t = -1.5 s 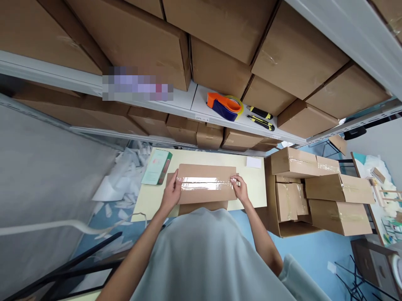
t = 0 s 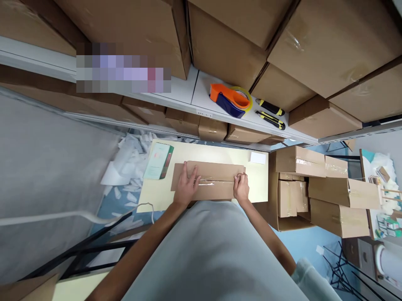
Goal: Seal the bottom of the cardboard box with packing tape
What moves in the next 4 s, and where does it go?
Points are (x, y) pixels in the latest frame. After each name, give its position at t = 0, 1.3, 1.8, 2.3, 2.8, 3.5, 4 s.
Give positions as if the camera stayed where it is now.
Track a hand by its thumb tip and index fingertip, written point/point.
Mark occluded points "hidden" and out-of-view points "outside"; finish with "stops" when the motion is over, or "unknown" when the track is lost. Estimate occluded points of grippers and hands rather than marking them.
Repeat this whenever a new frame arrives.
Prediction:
long brown cardboard box: (214, 181) (204, 181) stops
orange and blue tape dispenser: (231, 100) (222, 92) (224, 94) (218, 171) (217, 193) (212, 218) (217, 223)
left hand: (200, 175)/(198, 165) (223, 114)/(229, 100) (217, 130)/(220, 119) (204, 195)/(208, 186) (191, 214)/(194, 197) (171, 243)/(188, 231) (177, 241)/(189, 237)
right hand: (236, 177)/(235, 177) (230, 102)/(234, 94) (225, 108)/(229, 101) (211, 188)/(212, 176) (206, 211)/(208, 197) (217, 230)/(219, 221) (219, 249)/(226, 232)

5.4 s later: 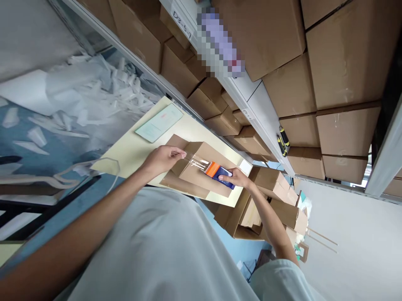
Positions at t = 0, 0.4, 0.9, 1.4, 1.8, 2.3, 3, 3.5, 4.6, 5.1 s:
long brown cardboard box: (204, 171) (205, 169) (210, 172) (215, 174) (221, 174) (218, 173) (214, 172) (231, 179) (217, 179) (226, 180)
orange and blue tape dispenser: (219, 174) (218, 173) (219, 174) (222, 178) (250, 191) (252, 194) (241, 189) (244, 193) (265, 113) (267, 119)
left hand: (185, 155)/(185, 156) (190, 156)/(191, 157) (197, 161)/(194, 153) (195, 157)/(193, 156) (198, 159)/(192, 163) (197, 158)/(192, 166) (194, 158)/(191, 166) (220, 167)/(220, 155) (252, 144)/(262, 132) (225, 168)/(228, 152)
right hand: (218, 179)/(227, 181) (217, 179)/(226, 180) (216, 180)/(227, 181) (215, 184)/(223, 187) (248, 196)/(250, 198) (251, 199)/(251, 199) (237, 191)/(241, 191) (240, 195)/(242, 197) (265, 122)/(267, 118) (266, 149)/(274, 139)

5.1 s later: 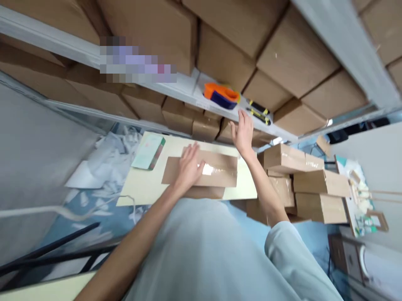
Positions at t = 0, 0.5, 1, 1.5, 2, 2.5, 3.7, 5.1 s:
long brown cardboard box: (207, 170) (210, 170) (205, 171) (209, 170) (208, 171) (210, 169) (211, 159) (211, 161)
left hand: (204, 160)/(201, 145) (224, 177)/(222, 163) (230, 183)/(229, 171) (198, 163)/(176, 151) (198, 165)/(181, 156) (214, 166)/(203, 152) (176, 165)/(176, 163) (177, 171)/(176, 172)
right hand: (233, 124)/(237, 110) (231, 169)/(237, 162) (231, 168)/(232, 163) (225, 166)/(238, 160) (220, 168)/(239, 162) (217, 167)/(233, 161) (243, 173)/(239, 168) (243, 177)/(236, 176)

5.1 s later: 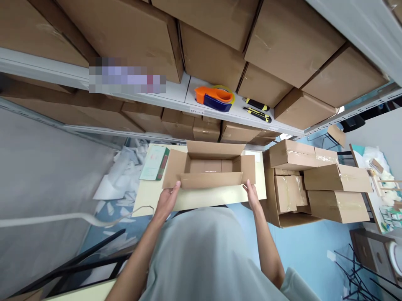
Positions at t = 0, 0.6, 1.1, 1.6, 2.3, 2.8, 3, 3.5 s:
long brown cardboard box: (214, 166) (214, 165) (212, 167) (209, 175) (214, 172) (217, 172) (209, 171) (166, 184)
left hand: (179, 180)/(180, 180) (182, 170)/(180, 165) (184, 165)/(186, 169) (184, 189)/(174, 176) (187, 203)/(191, 207) (196, 210)/(197, 198) (161, 190)/(159, 177) (121, 185)/(119, 175)
right hand: (247, 179)/(241, 178) (246, 169)/(246, 167) (244, 164)/(238, 170) (238, 165)/(243, 159) (240, 145)/(243, 153) (241, 145)/(246, 146) (227, 143)/(236, 137) (146, 145)/(153, 130)

